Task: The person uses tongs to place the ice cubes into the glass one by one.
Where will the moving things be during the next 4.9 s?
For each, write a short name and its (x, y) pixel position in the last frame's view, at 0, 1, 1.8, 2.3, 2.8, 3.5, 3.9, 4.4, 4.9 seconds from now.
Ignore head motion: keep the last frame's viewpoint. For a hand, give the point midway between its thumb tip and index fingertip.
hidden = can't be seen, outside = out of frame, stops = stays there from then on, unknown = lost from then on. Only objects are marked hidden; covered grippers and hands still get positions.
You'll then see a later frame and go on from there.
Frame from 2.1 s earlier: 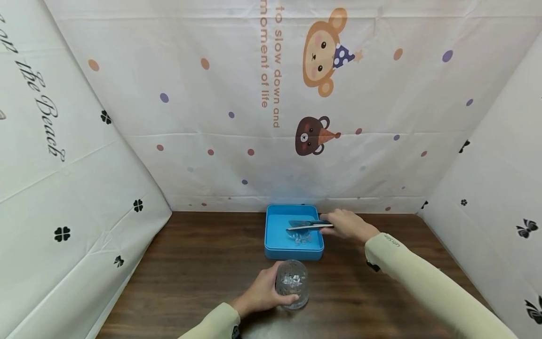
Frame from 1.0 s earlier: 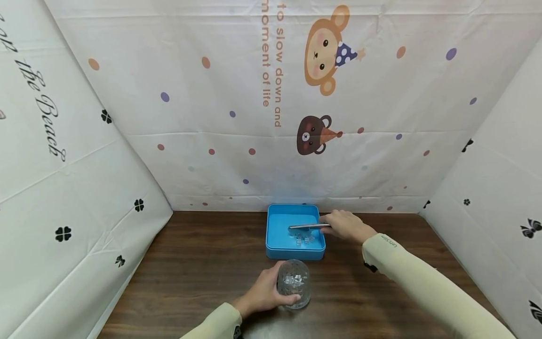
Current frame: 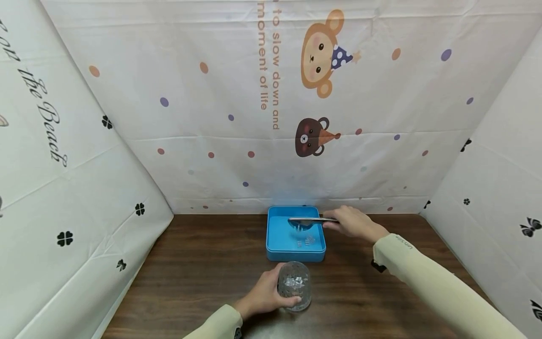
metal tongs: (313, 220) (315, 212) (319, 222) (316, 245) (314, 252) (314, 252) (316, 248) (317, 227) (314, 214)
clear ice cube: (300, 228) (300, 219) (301, 230) (296, 254) (295, 262) hidden hidden hidden hidden
right hand: (328, 228) (332, 221) (337, 232) (338, 255) (337, 262) (330, 259) (331, 254) (332, 234) (328, 219)

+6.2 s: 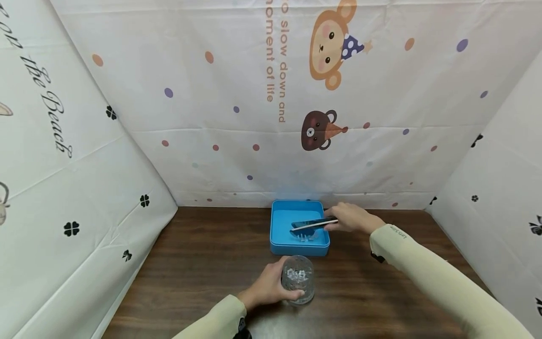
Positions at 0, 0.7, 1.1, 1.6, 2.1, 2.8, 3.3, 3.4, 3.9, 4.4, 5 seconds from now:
metal tongs: (313, 224) (315, 227) (313, 227) (314, 227) (313, 227) (311, 226) (313, 224) (313, 224) (315, 215) (321, 210) (322, 211)
clear ice cube: hidden hidden hidden hidden hidden (305, 234) (304, 231) (304, 230) (302, 223) (306, 215) (308, 217)
right hand: (326, 227) (327, 229) (328, 231) (327, 231) (326, 232) (324, 229) (326, 229) (327, 228) (331, 223) (338, 219) (341, 220)

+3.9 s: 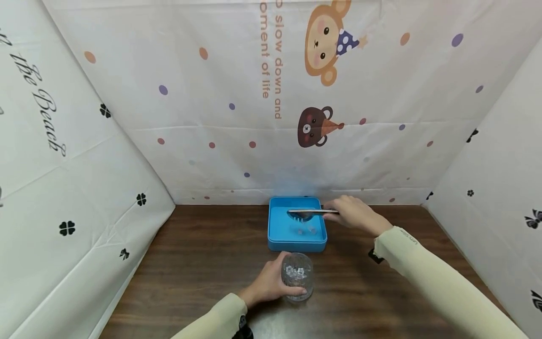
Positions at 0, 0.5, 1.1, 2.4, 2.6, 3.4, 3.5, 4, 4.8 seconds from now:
metal tongs: (312, 212) (318, 206) (319, 207) (315, 243) (315, 245) (313, 244) (313, 244) (317, 231) (322, 205)
clear ice cube: (299, 219) (302, 212) (305, 213) (299, 252) (298, 256) hidden hidden hidden hidden
right hand: (328, 220) (335, 215) (338, 216) (337, 253) (336, 256) (329, 252) (329, 252) (332, 238) (332, 208)

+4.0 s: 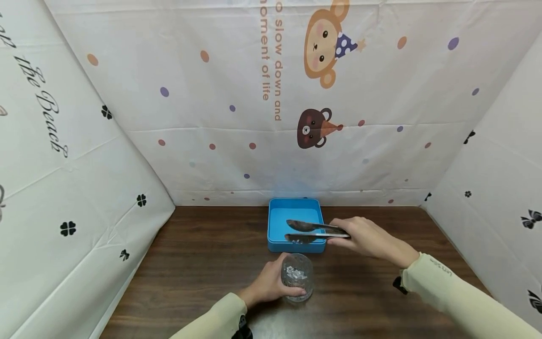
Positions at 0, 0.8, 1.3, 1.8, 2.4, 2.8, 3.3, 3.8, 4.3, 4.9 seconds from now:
metal tongs: (317, 232) (322, 206) (320, 208) (316, 215) (315, 219) (312, 218) (311, 218) (312, 218) (312, 217) (307, 209)
clear ice cube: (310, 229) (310, 229) (310, 229) (310, 229) hidden hidden hidden (308, 228) (307, 227) (297, 215)
right hand: (331, 238) (332, 209) (331, 210) (330, 222) (328, 224) (324, 222) (323, 221) (322, 221) (322, 220) (321, 216)

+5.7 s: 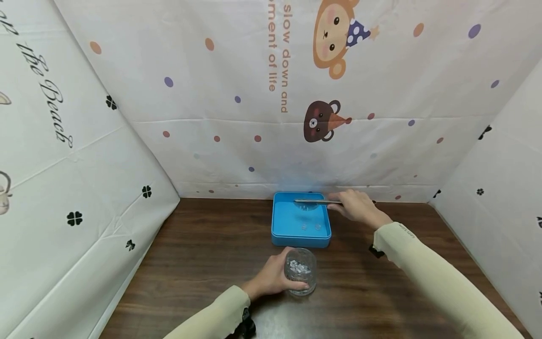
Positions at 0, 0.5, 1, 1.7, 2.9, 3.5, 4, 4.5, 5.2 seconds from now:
metal tongs: (318, 202) (321, 210) (322, 236) (320, 244) (322, 227) (324, 208) (325, 200) (324, 200) (318, 211)
clear ice cube: (305, 207) (305, 216) (302, 242) (302, 251) hidden hidden hidden hidden hidden
right hand: (330, 203) (337, 212) (337, 242) (334, 247) (337, 231) (337, 211) (339, 202) (337, 201) (330, 211)

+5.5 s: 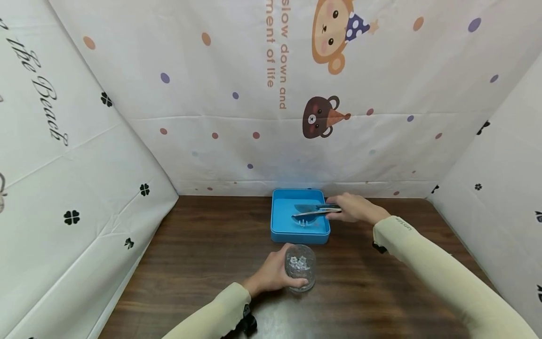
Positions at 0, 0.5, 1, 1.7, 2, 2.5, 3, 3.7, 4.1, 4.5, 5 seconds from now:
metal tongs: (317, 211) (317, 214) (317, 215) (317, 215) (318, 215) (318, 215) (318, 209) (324, 201) (324, 202) (325, 204) (323, 230)
clear ice cube: (304, 223) (304, 223) (304, 223) (304, 223) (305, 225) (306, 224) (304, 217) (307, 207) (308, 208) (307, 211) (304, 237)
right hand: (327, 212) (329, 215) (329, 216) (329, 216) (329, 216) (330, 217) (333, 216) (341, 207) (339, 204) (340, 211) (343, 238)

